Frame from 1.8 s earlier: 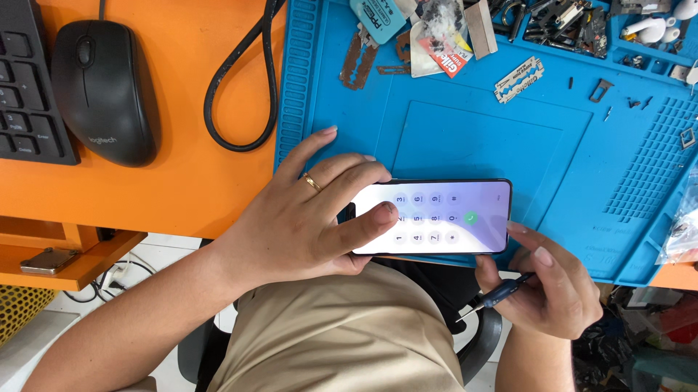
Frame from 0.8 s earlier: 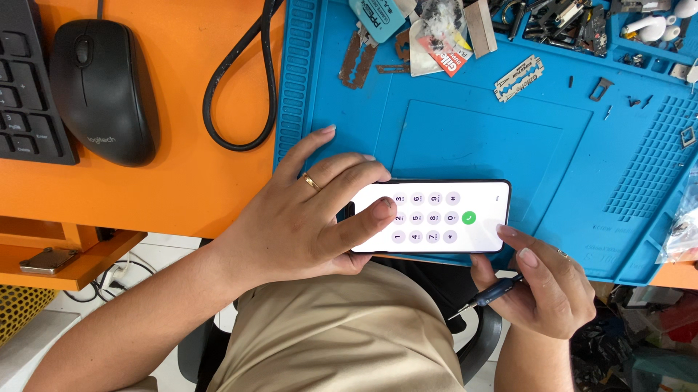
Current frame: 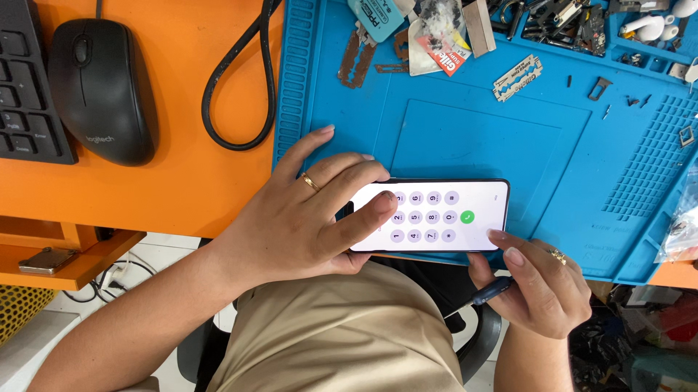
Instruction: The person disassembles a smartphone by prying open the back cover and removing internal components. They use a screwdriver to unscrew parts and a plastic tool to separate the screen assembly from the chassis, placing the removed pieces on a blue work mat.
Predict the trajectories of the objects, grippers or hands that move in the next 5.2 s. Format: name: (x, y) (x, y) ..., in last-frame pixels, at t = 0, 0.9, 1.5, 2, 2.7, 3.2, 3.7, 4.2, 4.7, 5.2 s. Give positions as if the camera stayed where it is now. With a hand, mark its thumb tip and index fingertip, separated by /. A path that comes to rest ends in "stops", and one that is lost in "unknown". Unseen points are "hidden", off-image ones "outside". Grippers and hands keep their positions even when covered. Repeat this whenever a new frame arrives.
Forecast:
smartphone display panel: (426, 216) (429, 217) (433, 218) (474, 216) (495, 198) (513, 202) (511, 203) (514, 191) (511, 191) (509, 180)
smartphone chassis with battery: (426, 218) (429, 220) (433, 221) (468, 233) (426, 218) stops
dark blue precision screwdriver: (490, 291) (488, 292) (490, 294) (519, 290) (557, 294) (500, 271) (482, 272) (443, 225) (453, 230) (642, 248)
left hand: (382, 244)/(392, 207) (366, 312)/(361, 251) (393, 298)/(408, 220) (451, 257)/(473, 207) (476, 220)/(497, 215) (485, 207)/(457, 215) (483, 208)/(469, 227) (498, 197)/(440, 193) (494, 197)/(426, 180) (488, 202)/(500, 193)
right hand: (477, 258)/(512, 258) (478, 262)/(506, 260) (480, 263)/(509, 264) (510, 257)/(552, 249) (544, 295)/(569, 290) (478, 272)/(502, 259) (454, 258)/(479, 248) (446, 264)/(458, 227) (474, 263)/(464, 248) (641, 255)/(655, 208)

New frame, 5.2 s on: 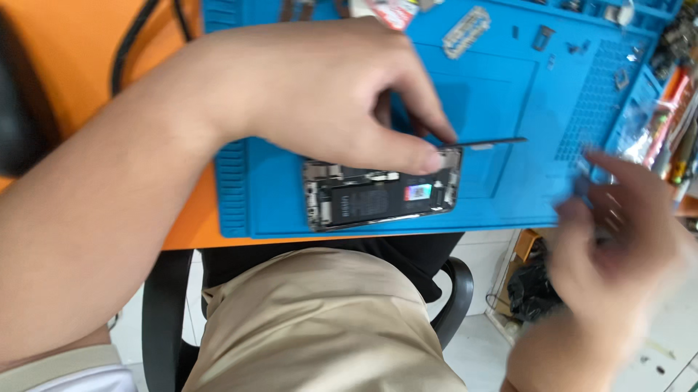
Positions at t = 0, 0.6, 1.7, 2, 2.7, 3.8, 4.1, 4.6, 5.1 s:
smartphone display panel: (458, 144) (466, 141) (461, 159) (461, 158) (463, 157) (457, 150) (459, 148) (462, 145) (461, 141)
dark blue precision screwdriver: (583, 194) (604, 158) (424, 205) (424, 206) (437, 227) (574, 138) (564, 141) (604, 153) (447, 201)
left hand: (439, 169)/(451, 159) (431, 163)/(451, 150) (442, 176)/(443, 190) (442, 174)/(442, 189) (445, 176)/(443, 188) (435, 173)/(451, 162) (437, 175)/(451, 162) (437, 168)/(454, 152) (439, 162)/(446, 159)
right hand: (583, 201)/(592, 154) (595, 170)/(612, 111) (432, 226)/(447, 223) (434, 227)/(447, 221) (456, 226)/(418, 223) (596, 164)/(589, 102) (584, 166)/(569, 98) (611, 177)/(638, 106) (454, 220)/(472, 215)

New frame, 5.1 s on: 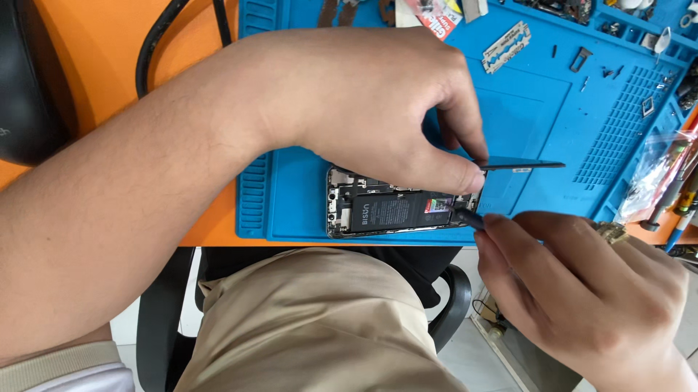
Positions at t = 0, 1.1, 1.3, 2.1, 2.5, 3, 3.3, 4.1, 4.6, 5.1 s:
smartphone display panel: (499, 164) (495, 170) (496, 169) (485, 167) (491, 167) (491, 164) (502, 161) (509, 161) (503, 161) (495, 162)
dark blue precision screwdriver: (472, 220) (470, 236) (476, 236) (595, 172) (582, 172) (595, 167) (613, 170) (641, 205) (657, 227) (578, 234)
left hand: (478, 186)/(478, 179) (477, 192)/(472, 192) (477, 191)/(475, 188) (464, 194)/(472, 168) (468, 194)/(487, 177) (470, 186)/(481, 168) (479, 185)/(493, 168) (487, 179)/(482, 185) (485, 184)/(482, 172) (471, 185)/(482, 171)
right hand: (479, 240)/(497, 236) (493, 240)/(440, 218) (480, 235)/(445, 216) (591, 184)/(603, 130) (582, 188)/(596, 125) (600, 184)/(597, 124) (618, 183)/(619, 122) (435, 198)/(461, 213) (649, 204)/(631, 222) (664, 203)/(668, 140)

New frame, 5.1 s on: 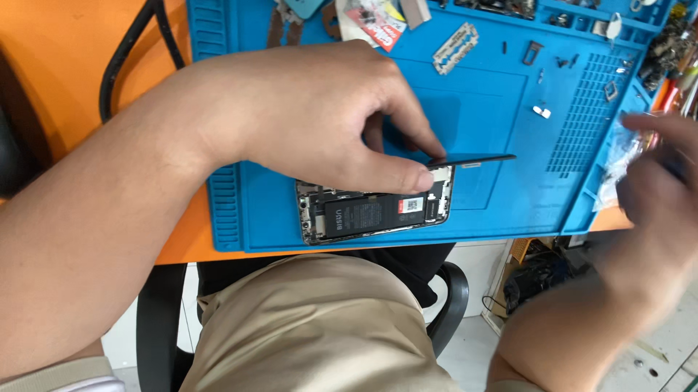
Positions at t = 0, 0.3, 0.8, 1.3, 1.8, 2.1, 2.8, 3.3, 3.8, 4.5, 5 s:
smartphone display panel: (449, 162) (453, 166) (450, 176) (450, 177) (449, 178) (452, 177) (447, 172) (453, 164) (449, 163) (448, 174) (451, 177)
dark blue precision screwdriver: (546, 224) (498, 232) (417, 245) (402, 225) (423, 243) (411, 248) (492, 264) (548, 186) (578, 193) (381, 230) (390, 262)
left hand: (425, 186)/(442, 171) (431, 192)/(437, 175) (433, 196)/(436, 195) (434, 200)/(435, 201) (433, 200)/(434, 204) (435, 197)/(437, 200) (431, 193)/(436, 190) (428, 186)/(447, 166) (425, 187)/(444, 171) (428, 188)/(428, 206) (430, 191)/(431, 205)
right hand: (635, 186)/(633, 124) (473, 293)/(456, 247) (442, 299)/(431, 267) (418, 250)/(419, 243) (435, 241)/(401, 244) (425, 250)/(386, 239) (510, 307)/(488, 290) (554, 206)/(561, 152) (581, 208)/(587, 154) (399, 250)/(398, 243) (388, 243)/(366, 253)

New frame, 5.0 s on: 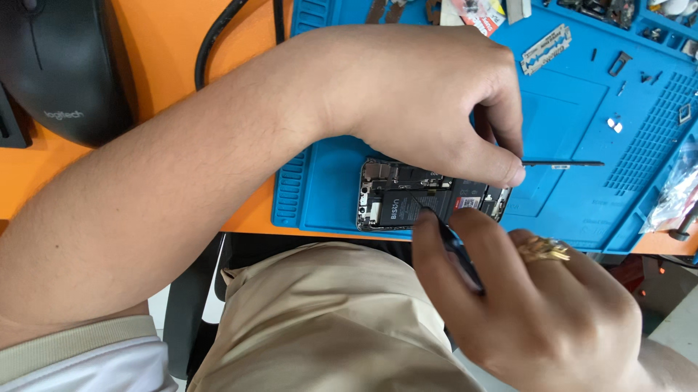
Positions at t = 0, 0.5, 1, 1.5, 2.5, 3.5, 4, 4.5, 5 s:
smartphone display panel: (537, 163) (536, 161) (534, 158) (532, 147) (537, 157) (537, 165) (532, 162) (525, 149) (528, 148)
dark blue precision screwdriver: (455, 246) (448, 242) (574, 235) (603, 190) (450, 218) (440, 233) (509, 248) (599, 190) (613, 198)
left hand: (515, 175)/(502, 193) (518, 177)/(501, 190) (514, 176)/(512, 170) (510, 167)/(519, 150) (514, 171)/(502, 186) (516, 179)/(493, 198) (514, 179)/(506, 185) (503, 168)/(511, 149) (505, 163)/(516, 151)
right hand: (456, 226)/(427, 234) (458, 238)/(419, 230) (567, 240)/(580, 246) (604, 206)/(614, 171) (456, 239)/(474, 243) (440, 240)/(411, 221) (506, 265)/(524, 264) (594, 205)/(611, 155) (602, 207)/(649, 182)

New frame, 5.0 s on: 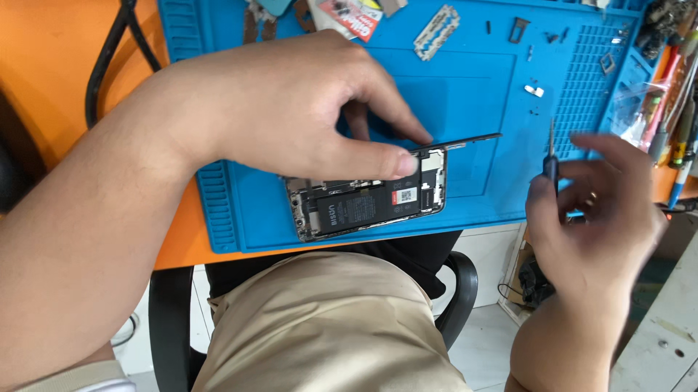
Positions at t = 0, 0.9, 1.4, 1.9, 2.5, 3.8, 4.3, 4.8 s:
smartphone display panel: (434, 146) (439, 175) (450, 173) (449, 173) (446, 174) (438, 172) (434, 152) (440, 150)
dark blue precision screwdriver: (551, 170) (371, 218) (366, 220) (362, 219) (362, 220) (385, 239) (533, 178) (547, 162)
left hand: (410, 166)/(430, 148) (435, 185)/(357, 148) (456, 188)/(361, 152) (451, 187)/(363, 154) (446, 187)/(362, 156) (433, 193)/(378, 195) (411, 186)/(424, 160) (413, 189)/(428, 159)
right hand: (543, 180)/(579, 149) (383, 221)/(394, 224) (376, 221)/(389, 224) (376, 225)/(383, 224) (378, 224)/(383, 224) (404, 258)/(391, 253) (534, 193)/(542, 156) (559, 181)/(551, 122)

